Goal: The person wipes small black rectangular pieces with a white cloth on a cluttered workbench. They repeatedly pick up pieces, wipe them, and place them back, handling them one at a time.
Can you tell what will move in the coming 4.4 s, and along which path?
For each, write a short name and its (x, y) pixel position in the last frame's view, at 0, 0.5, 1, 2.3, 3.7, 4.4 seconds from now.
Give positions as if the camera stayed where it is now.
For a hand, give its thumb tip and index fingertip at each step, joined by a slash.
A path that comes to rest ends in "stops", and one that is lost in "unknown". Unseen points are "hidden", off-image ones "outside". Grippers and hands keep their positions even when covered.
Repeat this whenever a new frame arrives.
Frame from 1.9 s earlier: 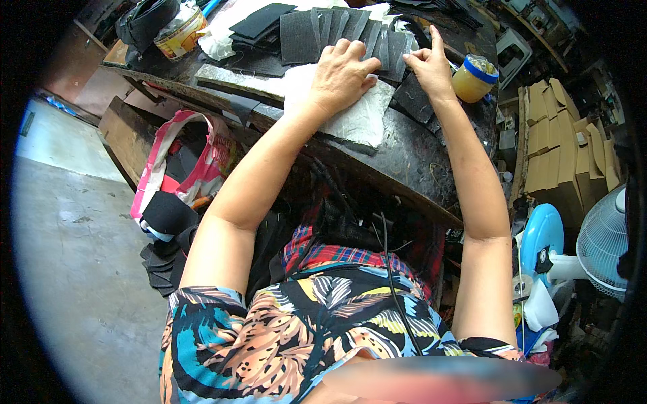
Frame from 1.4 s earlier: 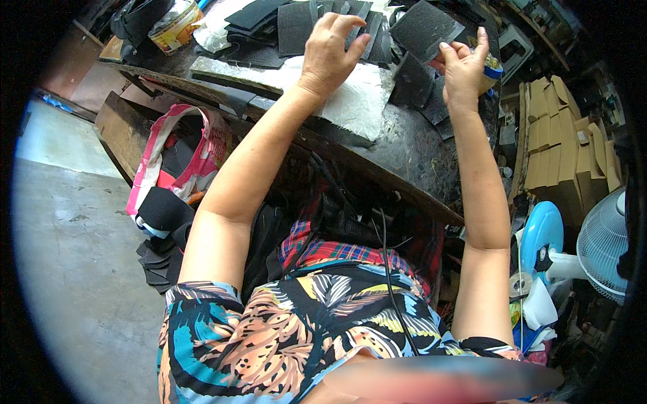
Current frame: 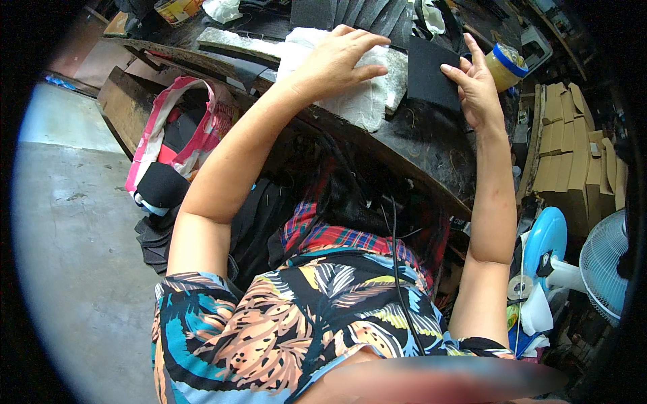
black rectangular piece: (435, 74) (433, 74) (435, 74) (395, 116) (415, 74) (415, 79)
white cloth piece: (346, 96) (352, 102) (364, 86) (344, 81) (351, 96) (350, 94)
left hand: (384, 88)/(388, 40) (384, 101)/(385, 36) (378, 108)/(391, 52) (379, 40)/(378, 33) (380, 94)/(379, 39) (373, 97)/(390, 29)
right hand: (440, 64)/(463, 35) (436, 67)/(453, 37) (441, 65)/(460, 38) (396, 96)/(393, 36) (428, 66)/(458, 38) (422, 69)/(451, 36)

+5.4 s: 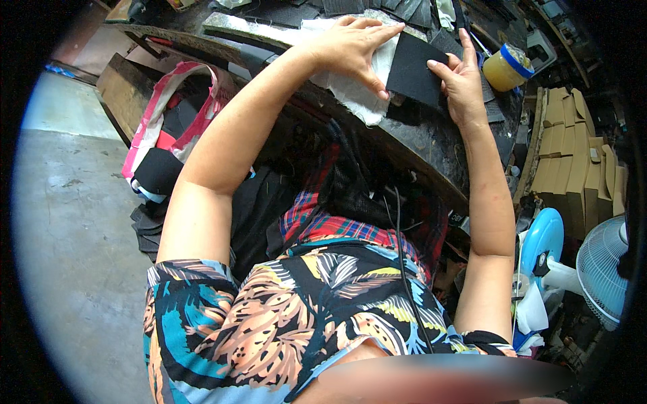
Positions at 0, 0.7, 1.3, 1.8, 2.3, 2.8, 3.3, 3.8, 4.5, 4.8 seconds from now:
black rectangular piece: (418, 70) (415, 76) (414, 75) (411, 66) (409, 57) (408, 58) (406, 60) (410, 85) (550, 183) (564, 200)
white cloth piece: (352, 86) (356, 80) (354, 85) (356, 76) (357, 87) (351, 87) (351, 80) (356, 96) (509, 145) (517, 166)
black rectangular piece: (445, 43) (445, 43) (445, 43) (445, 43) (445, 43) (445, 43) (445, 43) (445, 43) (440, 57) (404, 48)
left hand: (376, 93)/(403, 24) (383, 83)/(402, 38) (393, 82)/(402, 38) (397, 66)/(396, 24) (387, 80)/(393, 42) (385, 87)/(389, 39) (383, 65)/(390, 37) (386, 83)/(391, 44) (426, 45)/(427, 25) (385, 32)/(392, 14)
right hand: (427, 61)/(459, 30) (422, 68)/(449, 33) (416, 71)/(447, 31) (420, 66)/(459, 25) (411, 86)/(411, 30) (415, 86)/(403, 37) (417, 96)/(412, 47) (425, 84)/(434, 41) (562, 171)/(595, 131) (572, 178)/(598, 131)

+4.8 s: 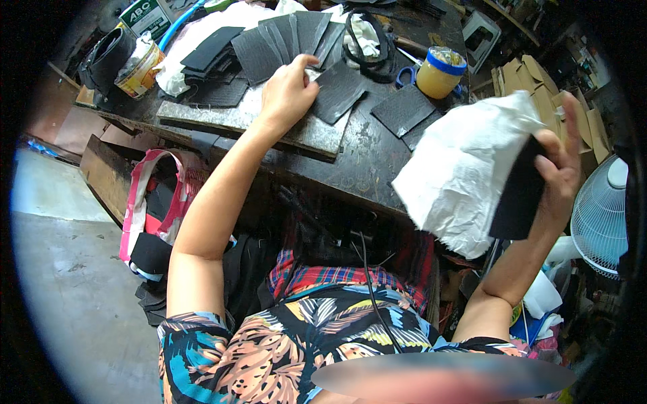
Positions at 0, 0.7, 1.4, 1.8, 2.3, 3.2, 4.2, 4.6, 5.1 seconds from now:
black rectangular piece: (520, 189) (348, 118) (211, 49) stops
white cloth piece: (465, 172) (280, 94) (191, 38) (180, 51) stops
crumpled bunch of white cloths: (362, 37) (362, 37) (362, 37) (362, 37) (362, 37) (354, 29) (352, 28) (358, 27) (338, 23)
left hand: (315, 82)/(317, 62) (254, 69)/(288, 70) (195, 26)/(187, 20) (243, 20)/outside (330, 74)/(325, 48) (328, 75)/(322, 50) (330, 71)/(325, 52) (353, 48)/(349, 20) (358, 66)/(359, 60)
right hand: (530, 157)/(544, 95) (365, 90)/(390, 37) (367, 105)/(386, 52) (359, 110)/(367, 57) (379, 39)/(389, 7) (370, 35)/(375, 1) (387, 48)/(379, 18) (381, 25)/outside (369, 36)/(364, 0)

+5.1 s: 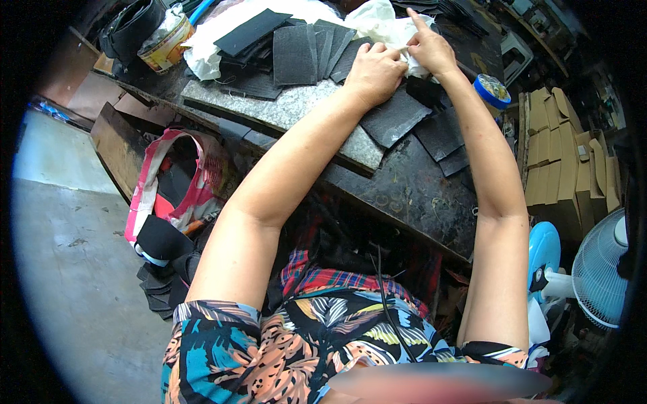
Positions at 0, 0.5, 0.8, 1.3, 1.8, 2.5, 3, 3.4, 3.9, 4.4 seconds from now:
white cloth piece: hidden (451, 18) (394, 21) (358, 67) (349, 107) (351, 113) (291, 115) (311, 127) (362, 70) (356, 96)
crumpled bunch of white cloths: (392, 30) (411, 46) (424, 77) stops
small white cloth scrap: hidden hidden hidden hidden hidden (407, 152) (450, 126) (422, 65) hidden hidden
left hand: (399, 74)/(400, 68) (403, 74)/(399, 65) (375, 16)/(391, 16) (355, 48)/(363, 43) (325, 68)/(353, 62) (309, 98)/(319, 94) (252, 87)/(267, 73) (302, 116)/(327, 91) (299, 96)/(356, 85) (339, 150)/(339, 118)
right hand: (412, 45)/(412, 7) outside (447, 36)/outside (413, 63)/(424, 18) (379, 100)/(389, 50) (413, 108)/(422, 70) (462, 91)/(462, 53) (416, 59)/(433, 10) (401, 85)/(417, 52) (389, 88)/(400, 57)

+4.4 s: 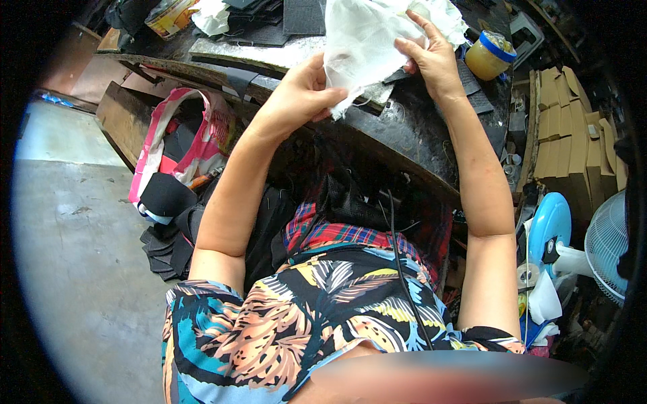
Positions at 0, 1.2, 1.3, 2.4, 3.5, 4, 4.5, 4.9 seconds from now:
black rectangular piece: (403, 59) (403, 59) (403, 60) (444, 49) (405, 19) (424, 68) (406, 72) (402, 75)
white cloth piece: (364, 45) (325, 51) (324, 50) (344, 74) (352, 91) (356, 89) (357, 85) (350, 88)
left hand: (347, 92)/(347, 65) (390, 96)/(377, 38) (393, 98)/(381, 40) (368, 83)/(384, 38) (384, 78)/(374, 42) (379, 94)/(380, 32) (382, 106)/(379, 27) (381, 108)/(381, 26)
right hand: (399, 41)/(408, 14) (430, 69)/(426, 21) (427, 72)/(419, 24) (459, 52)/(459, 39) (421, 7)/outside (433, 62)/(431, 51) (414, 63)/(418, 49) (411, 65)/(418, 48)

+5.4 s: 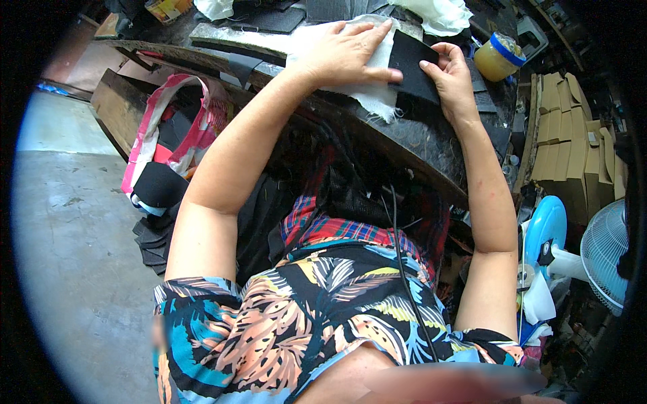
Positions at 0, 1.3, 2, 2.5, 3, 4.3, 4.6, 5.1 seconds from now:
white cloth piece: (359, 83) (352, 63) hidden hidden hidden hidden hidden hidden
white cloth piece: hidden hidden hidden hidden outside (394, 46) (371, 51) (369, 44)
left hand: (387, 83)/(384, 19) (384, 115)/(389, 37) unknown
right hand: (419, 60)/(429, 45) (428, 63)/(442, 27) (438, 60)/(455, 26) (462, 24)/(475, 1) (442, 30)/(472, 3) (464, 43)/(466, 6) (435, 48)/(440, 17) (427, 47)/(439, 15)

